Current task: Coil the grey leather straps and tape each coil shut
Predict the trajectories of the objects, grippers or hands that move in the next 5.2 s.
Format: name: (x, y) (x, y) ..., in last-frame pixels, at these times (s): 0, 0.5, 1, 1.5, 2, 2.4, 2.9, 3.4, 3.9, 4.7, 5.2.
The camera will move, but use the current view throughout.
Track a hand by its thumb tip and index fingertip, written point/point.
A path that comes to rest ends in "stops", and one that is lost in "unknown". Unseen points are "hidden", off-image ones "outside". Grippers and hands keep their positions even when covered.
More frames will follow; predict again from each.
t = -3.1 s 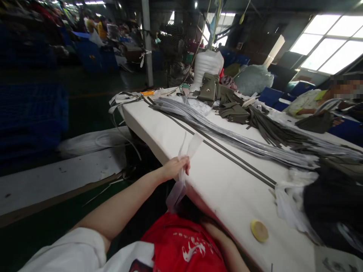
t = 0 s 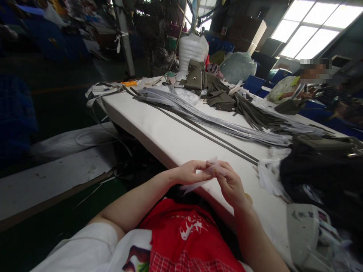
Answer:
translucent white sleeves: (205, 174) (211, 176) (216, 180) (209, 174) (198, 172) (189, 169) (180, 174) (187, 175) (186, 179) (176, 185) (179, 190)
grey leather strap: (194, 129) (194, 129) (194, 129) (194, 129) (202, 130) (202, 117) (196, 136) (189, 132) (196, 141) (190, 138) (193, 140)
grey leather strap: (200, 128) (200, 128) (200, 128) (200, 128) (207, 124) (210, 96) (202, 132) (195, 129) (203, 134) (210, 138) (213, 139)
left hand: (214, 177)/(217, 177) (211, 183)/(210, 191) (218, 186)/(217, 195) (212, 180)/(207, 190) unknown
right hand: (216, 172)/(207, 172) (216, 172)/(211, 172) (214, 170)/(219, 177) (239, 156)/(239, 151) (240, 149)/(242, 149) (229, 120)/(227, 122) (225, 160)/(222, 157) (237, 153)/(236, 153) (217, 158)/(216, 157) (249, 147)/(233, 153) (248, 147)/(237, 151)

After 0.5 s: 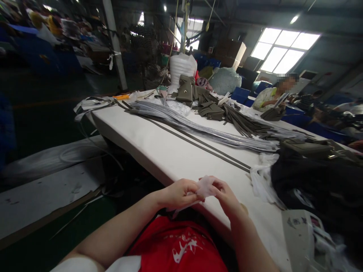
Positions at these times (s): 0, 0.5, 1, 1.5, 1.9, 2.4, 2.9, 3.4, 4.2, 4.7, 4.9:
translucent white sleeves: (203, 189) (208, 193) (201, 187) (191, 185) (181, 183) (171, 189) (179, 189) (178, 194) (167, 202) (171, 207) (185, 196)
grey leather strap: (187, 140) (187, 140) (187, 140) (192, 142) (191, 131) (183, 150) (174, 148) (186, 154) (181, 150) stops
grey leather strap: (193, 138) (193, 138) (193, 138) (196, 136) (196, 112) (187, 147) (178, 146) (189, 148) (193, 154) stops
left hand: (203, 197)/(203, 206) (210, 200)/(210, 210) (204, 193)/(201, 204) unknown
right hand: (208, 184)/(203, 184) (206, 182)/(211, 189) (231, 164)/(231, 160) (232, 157)/(234, 157) (217, 131)/(216, 133) (215, 171)/(213, 168) (226, 164)/(226, 163) (208, 169)/(208, 169) (237, 156)/(224, 163) (236, 157)/(227, 160) (233, 159)/(225, 163)

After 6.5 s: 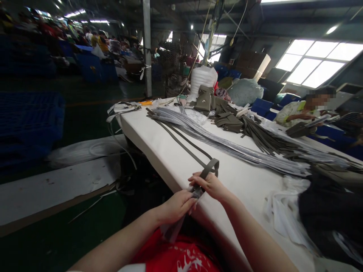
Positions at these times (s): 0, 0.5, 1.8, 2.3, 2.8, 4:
translucent white sleeves: (181, 215) (179, 207) hidden hidden (210, 204) (195, 217)
grey leather strap: (190, 153) (195, 155) hidden hidden (197, 178) (198, 180)
grey leather strap: (207, 156) (207, 152) hidden hidden (206, 176) (214, 178)
left hand: (196, 200)/(195, 213) (193, 189)/(196, 196) unknown
right hand: (195, 176)/(191, 184) (196, 184)/(196, 190) unknown

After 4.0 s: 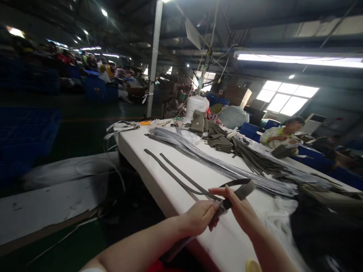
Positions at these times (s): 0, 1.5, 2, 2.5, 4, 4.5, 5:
translucent white sleeves: (190, 234) (202, 224) hidden hidden (244, 204) (248, 204) (249, 204)
grey leather strap: (193, 196) (222, 208) (226, 197) (231, 185) (296, 165) (281, 175) (256, 194)
grey leather strap: (207, 193) (227, 204) (229, 194) (232, 185) (303, 162) (287, 173) (259, 195)
left hand: (220, 203)/(216, 223) (211, 213)/(210, 230) unknown
right hand: (226, 187)/(215, 194) (241, 184)/(234, 177) unknown

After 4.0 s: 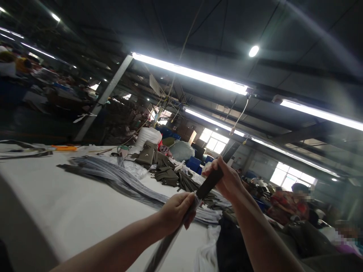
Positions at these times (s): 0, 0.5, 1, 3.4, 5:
grey leather strap: (201, 193) (196, 202) (179, 225) hidden hidden
grey leather strap: (204, 190) (199, 200) (181, 225) hidden hidden
bundle of sleeved grey straps: (133, 185) (133, 185) (133, 185) (141, 201) (116, 219)
left hand: (197, 193)/(199, 207) (205, 184)/(207, 197) (208, 178)/(209, 190) (110, 195)/(109, 189) (94, 214)/(95, 208)
right hand: (221, 156)/(216, 169) (237, 142)/(234, 143) (219, 155)/(212, 162) unknown

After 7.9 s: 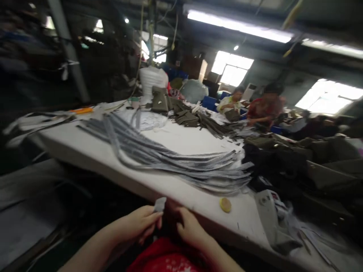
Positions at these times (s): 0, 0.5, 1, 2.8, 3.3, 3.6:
single sleeved grey strap: (161, 208) (169, 239) (174, 232) (182, 188) (195, 203) (172, 183)
left hand: (168, 213)/(161, 228) (141, 256)/outside (155, 228)/(146, 250) unknown

